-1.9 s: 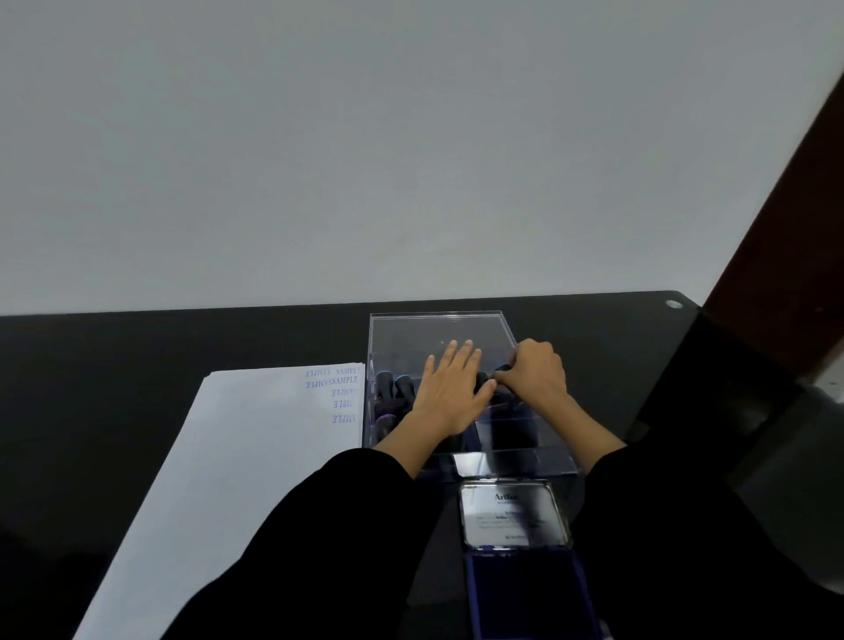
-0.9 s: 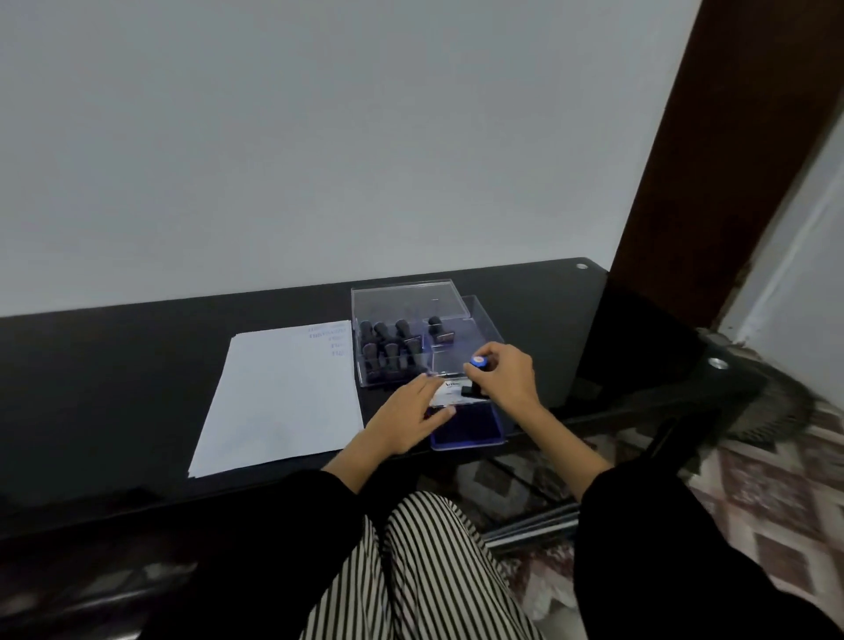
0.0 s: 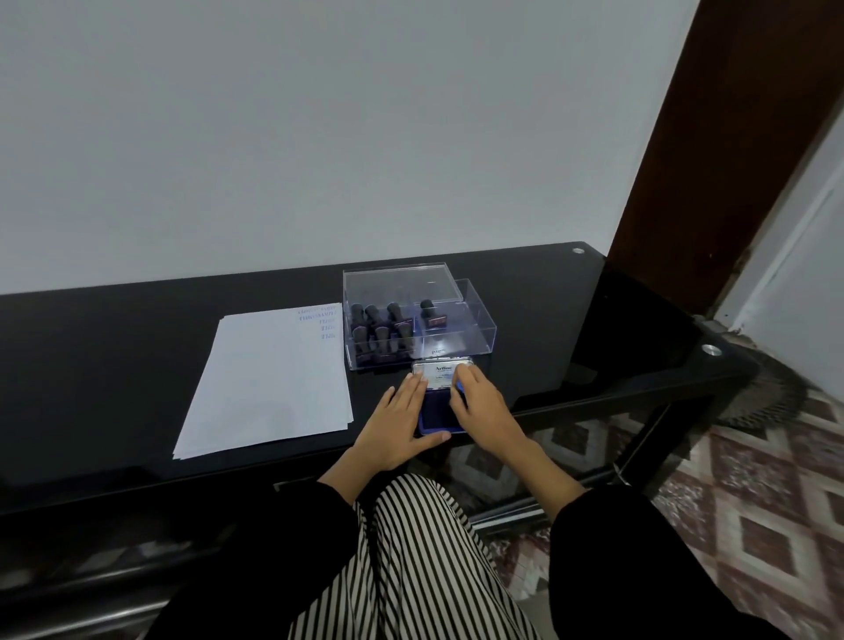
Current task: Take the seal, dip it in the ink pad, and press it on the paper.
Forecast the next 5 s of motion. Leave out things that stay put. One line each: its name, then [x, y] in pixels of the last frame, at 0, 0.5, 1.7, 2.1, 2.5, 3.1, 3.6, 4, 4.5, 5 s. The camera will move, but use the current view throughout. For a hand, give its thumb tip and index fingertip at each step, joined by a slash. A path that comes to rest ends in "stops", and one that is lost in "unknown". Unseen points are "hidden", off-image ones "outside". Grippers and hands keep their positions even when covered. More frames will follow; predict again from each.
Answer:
black rubber stamp with blue top: [460, 393] [458, 393] [455, 388] [456, 395] [457, 389] [456, 398] [451, 369] [366, 287] [308, 298] [304, 311]
left hand: [452, 433]/[425, 374] [451, 431]/[424, 373] [447, 426]/[422, 374] [446, 426]/[422, 373] [447, 426]/[422, 373] [447, 426]/[422, 373] [423, 396]/[421, 351] [295, 301]/[303, 281] [277, 314]/[277, 296] [284, 328]/[278, 310]
right hand: [452, 387]/[453, 389] [452, 389]/[452, 390] [450, 385]/[452, 385] [453, 396]/[452, 395] [454, 390]/[452, 388] [458, 402]/[450, 397] [448, 374]/[444, 371] [356, 292]/[354, 289] [303, 299]/[299, 295] [301, 314]/[295, 308]

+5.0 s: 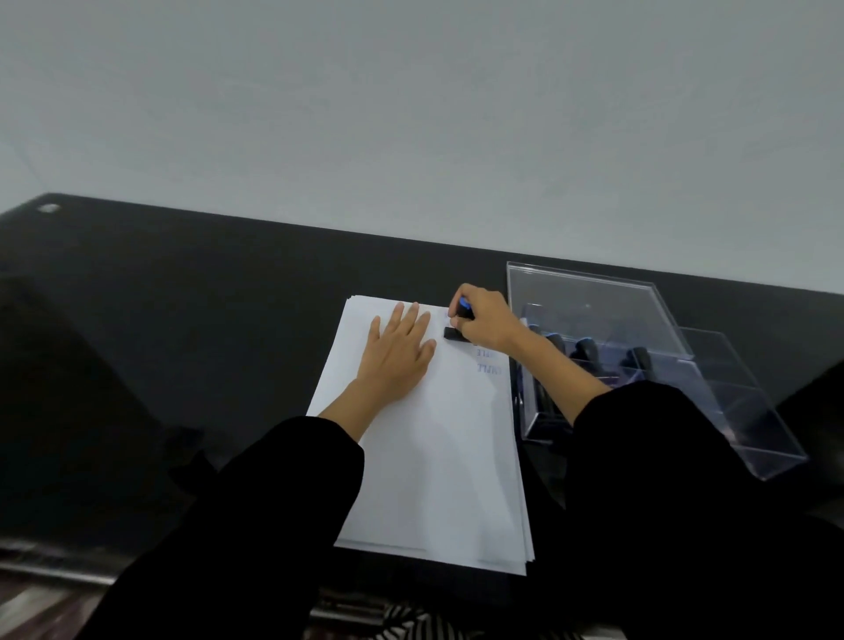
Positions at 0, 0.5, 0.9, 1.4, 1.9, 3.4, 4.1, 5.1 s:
black rubber stamp with blue top: [463, 321] [458, 324] [459, 325] [459, 322] [459, 322] [705, 354] [679, 371] hidden
left hand: [430, 337]/[423, 306] [430, 337]/[424, 306] [432, 337]/[424, 306] [431, 337]/[423, 306] [430, 337]/[422, 307] [683, 391]/[672, 345] [682, 393]/[664, 342] [662, 366]/[651, 331]
right hand: [457, 323]/[452, 314] [454, 325]/[451, 315] [452, 325]/[451, 315] [454, 324]/[450, 315] [453, 324]/[451, 314] [696, 366]/[715, 335] [700, 349]/[700, 336] [641, 357]/[651, 361]

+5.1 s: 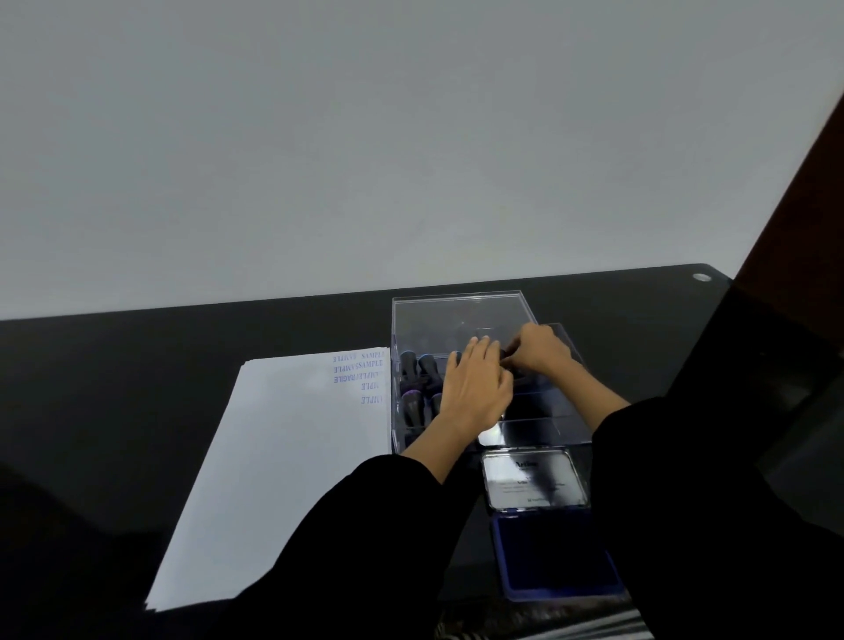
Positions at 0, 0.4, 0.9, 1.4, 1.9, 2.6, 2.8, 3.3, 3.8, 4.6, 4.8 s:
black rubber stamp with blue top: [510, 354] [527, 333] [590, 404] [591, 572] [558, 568] [539, 581] [537, 574] [537, 576] [533, 572] stops
left hand: [501, 364]/[495, 336] [501, 363]/[502, 334] [521, 435]/[510, 386] [547, 622]/[500, 486] [543, 599]/[501, 488] [541, 593]/[501, 489] [543, 595]/[502, 490] [536, 589]/[502, 491] stops
right hand: [497, 359]/[511, 360] [520, 334]/[536, 312] [562, 397]/[575, 359] [559, 542]/[556, 516] [534, 536]/[536, 509] [539, 550]/[528, 524] [533, 537]/[529, 515] [535, 556]/[526, 531] [536, 545]/[524, 516] [534, 536]/[535, 528] [535, 536]/[535, 530]

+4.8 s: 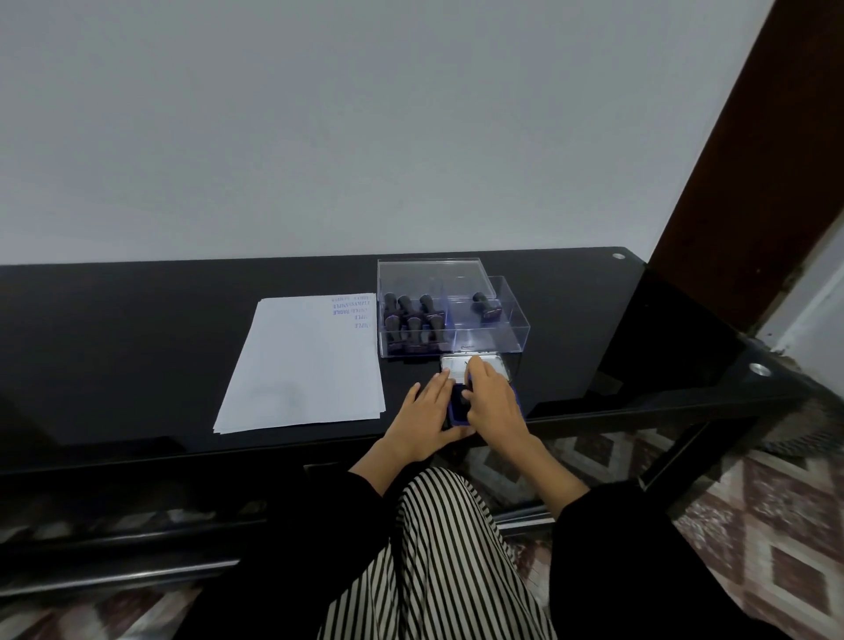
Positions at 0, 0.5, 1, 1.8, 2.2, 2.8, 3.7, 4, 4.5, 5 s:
black rubber stamp with blue top: [467, 389] [452, 310] [347, 281] [341, 307] [339, 310] [337, 309] [336, 310] [336, 310] [340, 302] [393, 264]
left hand: [473, 423]/[452, 371] [378, 309]/[382, 289] [317, 295]/[320, 279] [325, 323]/[321, 305] [326, 323]/[321, 304] [327, 322]/[322, 303] [327, 322]/[322, 304] [327, 322]/[321, 304] [325, 320]/[319, 305] [341, 309]/[351, 298]
right hand: [471, 392]/[470, 383] [438, 309]/[449, 307] [338, 282]/[343, 278] [331, 307]/[336, 298] [332, 308]/[338, 300] [330, 308]/[334, 299] [334, 308]/[334, 301] [334, 307]/[335, 300] [337, 300]/[339, 294] [387, 258]/[391, 258]

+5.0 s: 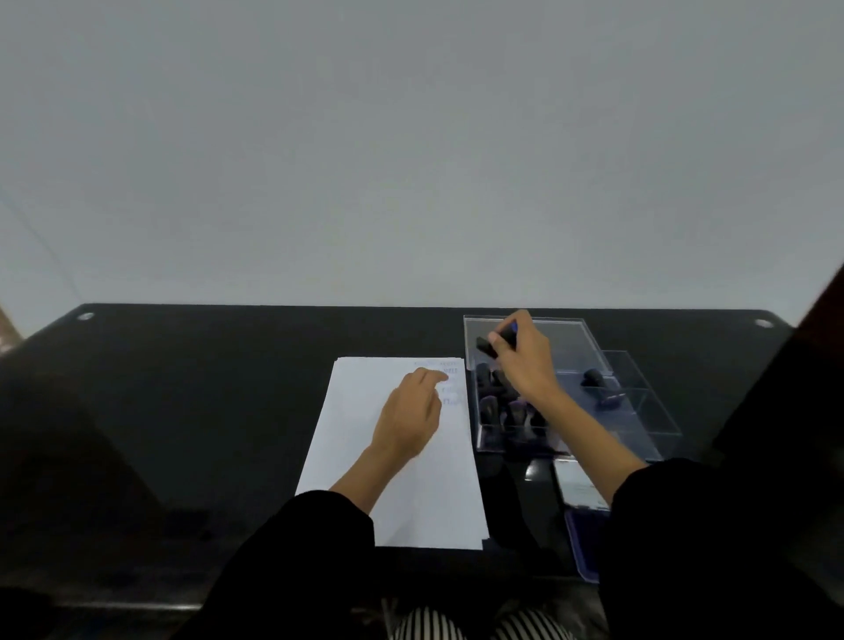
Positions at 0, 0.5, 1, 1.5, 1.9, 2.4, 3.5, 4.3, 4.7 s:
black rubber stamp with blue top: [501, 340] [610, 421] [628, 511] [612, 534] [611, 534] [609, 527] [607, 528] [610, 528] [610, 503]
left hand: [433, 390]/[444, 374] [579, 476]/[567, 441] [622, 598]/[571, 484] [625, 588]/[571, 488] [632, 594]/[571, 489] [646, 610]/[570, 487] [648, 604]/[570, 488] [624, 582]/[569, 486] [607, 562]/[572, 467]
right hand: [494, 332]/[500, 333] [600, 408]/[609, 409] [622, 510]/[634, 511] [607, 525]/[612, 526] [610, 527]/[605, 522] [604, 525]/[612, 524] [606, 524]/[613, 519] [617, 533]/[613, 525] [601, 506]/[609, 500]

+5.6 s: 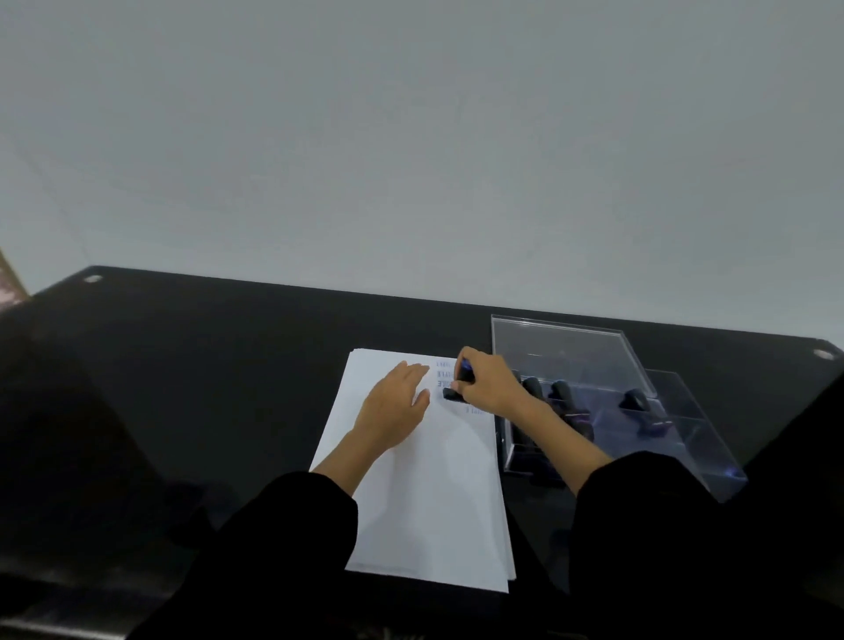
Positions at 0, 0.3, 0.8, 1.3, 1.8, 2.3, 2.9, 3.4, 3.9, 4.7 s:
black rubber stamp with blue top: [462, 381] [455, 388] [449, 393] [449, 395] [449, 395] [448, 395] [486, 336] [610, 331] [622, 389] [615, 397]
left hand: [425, 385]/[423, 359] [429, 403]/[422, 371] [429, 403]/[423, 371] [430, 403]/[422, 371] [431, 403]/[423, 371] [431, 403]/[423, 370] [412, 370]/[422, 356] [516, 351]/[535, 335] [592, 408]/[583, 370] [592, 412]/[583, 373]
right hand: [453, 383]/[460, 376] [448, 389]/[452, 380] [449, 394]/[451, 387] [450, 393]/[450, 384] [453, 392]/[445, 382] [452, 391]/[448, 381] [487, 341]/[489, 327] [596, 332]/[606, 319] [613, 395]/[630, 367] [611, 390]/[629, 379]

